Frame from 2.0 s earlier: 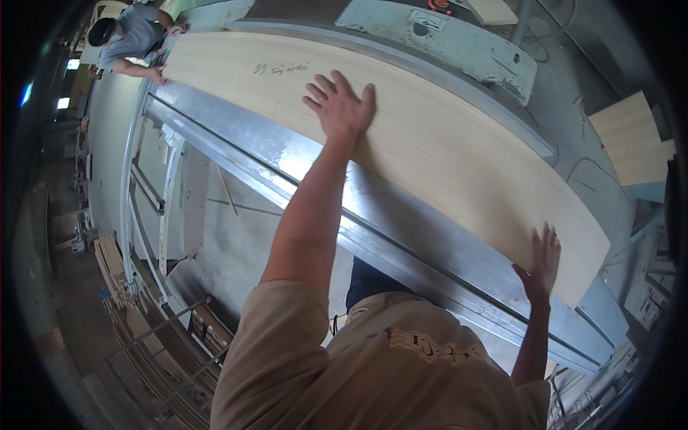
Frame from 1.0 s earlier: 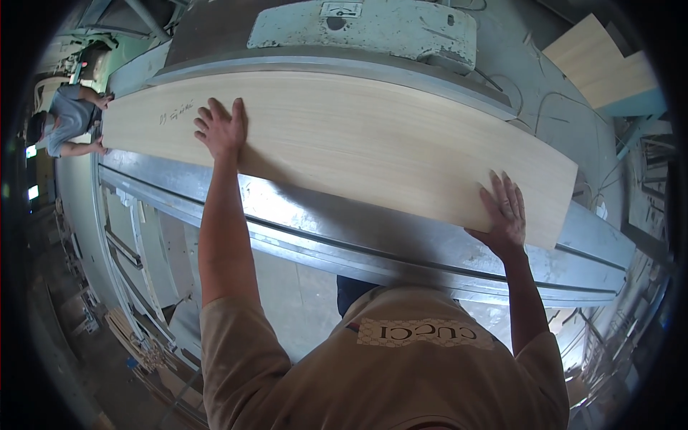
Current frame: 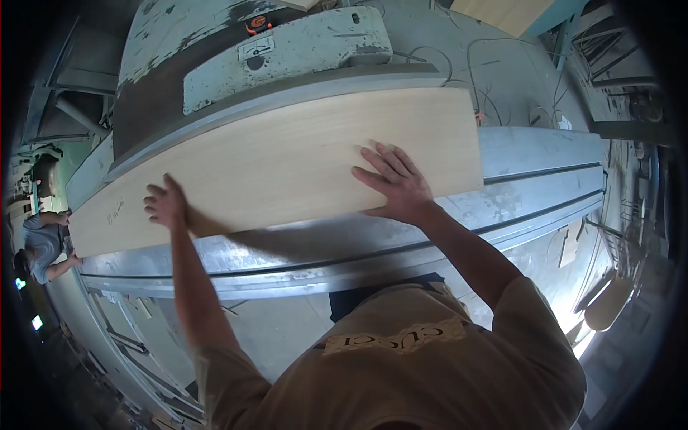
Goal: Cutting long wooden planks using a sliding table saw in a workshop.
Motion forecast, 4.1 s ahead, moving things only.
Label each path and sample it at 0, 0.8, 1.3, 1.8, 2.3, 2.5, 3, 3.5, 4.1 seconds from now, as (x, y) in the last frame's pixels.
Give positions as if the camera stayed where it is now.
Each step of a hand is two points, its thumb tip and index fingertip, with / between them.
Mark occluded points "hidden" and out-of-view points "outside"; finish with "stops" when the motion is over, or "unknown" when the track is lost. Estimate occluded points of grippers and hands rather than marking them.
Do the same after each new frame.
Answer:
wide wooden panel with teal stripe: (237, 177) (273, 160) (287, 137) (286, 140) (289, 146) stops
left hand: (168, 175)/(149, 187) (290, 143)/(245, 148) (277, 146)/(236, 150) (274, 149)/(234, 154) (266, 149)/(231, 156) (266, 149)/(230, 156) (265, 149)/(226, 157) stops
right hand: (367, 211)/(357, 171) (427, 206)/(429, 163) (429, 205)/(432, 163) (423, 199)/(426, 161) (414, 202)/(417, 162) (414, 203)/(413, 163) (418, 190)/(418, 165) (424, 185)/(422, 163) (420, 183)/(413, 161)

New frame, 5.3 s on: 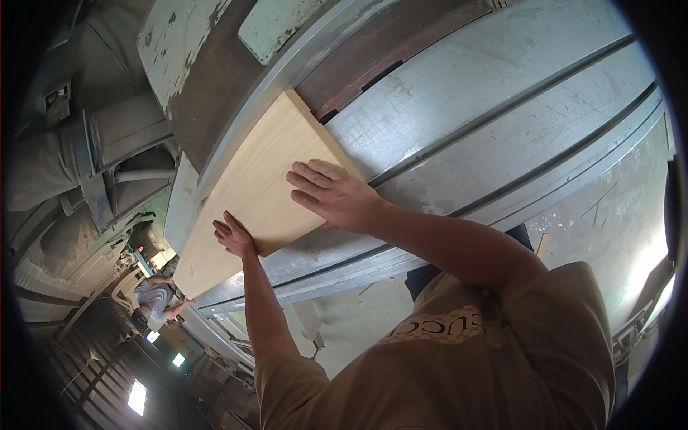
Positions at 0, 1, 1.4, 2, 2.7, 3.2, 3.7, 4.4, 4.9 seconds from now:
wide wooden panel with teal stripe: (217, 228) (218, 235) (220, 233) (217, 231) (235, 213) (217, 235) stops
left hand: (226, 213)/(214, 221) (230, 211)/(217, 220) (229, 212)/(216, 220) (228, 213)/(215, 220) (254, 219)/(238, 224) (394, 284)/(379, 292) (475, 282)/(467, 289) (275, 301)/(261, 303) (202, 252)/(171, 248)
right hand: (315, 209)/(298, 189) (326, 226)/(297, 196) (324, 225)/(298, 198) (324, 225)/(297, 196) (463, 277)/(454, 258) (542, 197)/(533, 180) (518, 237)/(505, 226) (415, 284)/(380, 333) (459, 206)/(453, 186)

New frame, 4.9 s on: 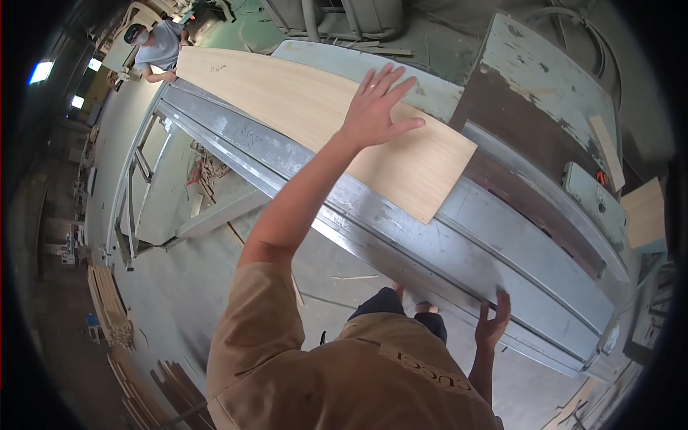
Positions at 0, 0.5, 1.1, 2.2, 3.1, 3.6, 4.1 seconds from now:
wide wooden panel with teal stripe: (285, 97) (273, 102) (258, 146) (275, 158) (278, 144) (247, 143) (253, 144)
left hand: (422, 121)/(413, 82) (417, 163)/(403, 126) (337, 209)/(286, 189) (297, 255)/(295, 246) (319, 201)/(293, 201) (369, 273)/(343, 267) (419, 369)/(410, 357)

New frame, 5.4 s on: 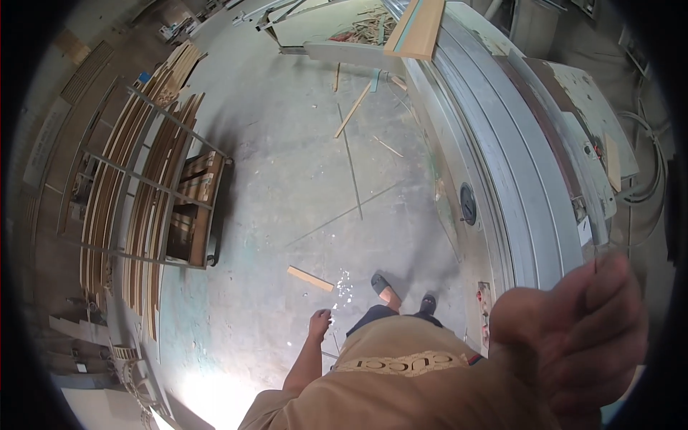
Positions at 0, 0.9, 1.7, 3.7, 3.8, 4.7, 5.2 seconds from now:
left hand: (330, 309)/(330, 309) (304, 378)/(306, 377) (249, 406)/(257, 405) (156, 340)/(163, 341) (157, 342)/(164, 343) (152, 336)/(157, 338) (141, 331)/(144, 331)
right hand: (545, 372)/(566, 386) outside (194, 326)/(197, 322) (142, 298)/(149, 297) (140, 298)/(147, 296) (142, 297)/(148, 297) (147, 317)/(154, 319)

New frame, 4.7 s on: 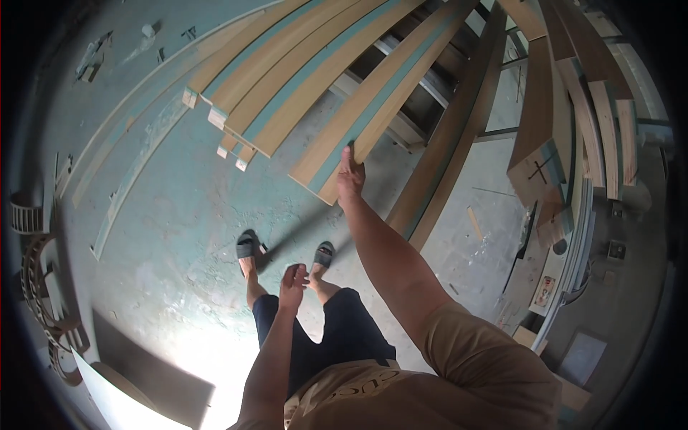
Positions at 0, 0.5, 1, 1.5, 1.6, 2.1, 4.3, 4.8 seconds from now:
narrow wooden plank with teal stripe: (414, 59) (414, 80) (376, 177) (307, 289) (298, 310) (305, 340) (545, 388) (581, 310)
left hand: (298, 268)/(301, 269) (236, 242)/(240, 242) (312, 220)/(308, 222) (301, 276)/(307, 274) (293, 292)/(300, 288) (296, 327)/(307, 326) (551, 383)/(560, 377) (594, 305)/(597, 305)
right hand: (344, 146)/(340, 149) (330, 214)/(331, 219) (264, 375)/(269, 371) outside outside outside (549, 424)/(555, 423) (575, 361)/(580, 362)

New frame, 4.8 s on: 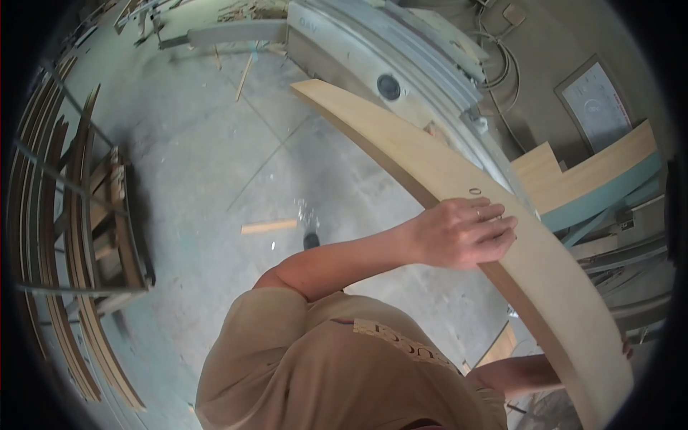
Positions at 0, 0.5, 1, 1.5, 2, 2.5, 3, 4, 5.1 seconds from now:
narrow wooden plank with teal stripe: (500, 231) (466, 96) (430, 62) (391, 43) (363, 41) (350, 29) (344, 9) (337, 17) (337, 17)
metal sliding saw table: (392, 38) (392, 38) (392, 38) (392, 38) (392, 38) (392, 38) (392, 38) (352, 10) (366, 31)
left hand: (497, 239)/(504, 236) (466, 50)/(468, 48) (427, 23)/(433, 21) outside (389, 12)/(380, 13) outside outside outside (338, 1)/(331, 11)
right hand: (598, 310)/(615, 299) (548, 145)/(561, 141) (485, 82)/(490, 71) (414, 20)/(425, 19) (393, 20)/(398, 23) (392, 22)/(389, 26) outside (369, 67)/(381, 69) (414, 103)/(419, 109)

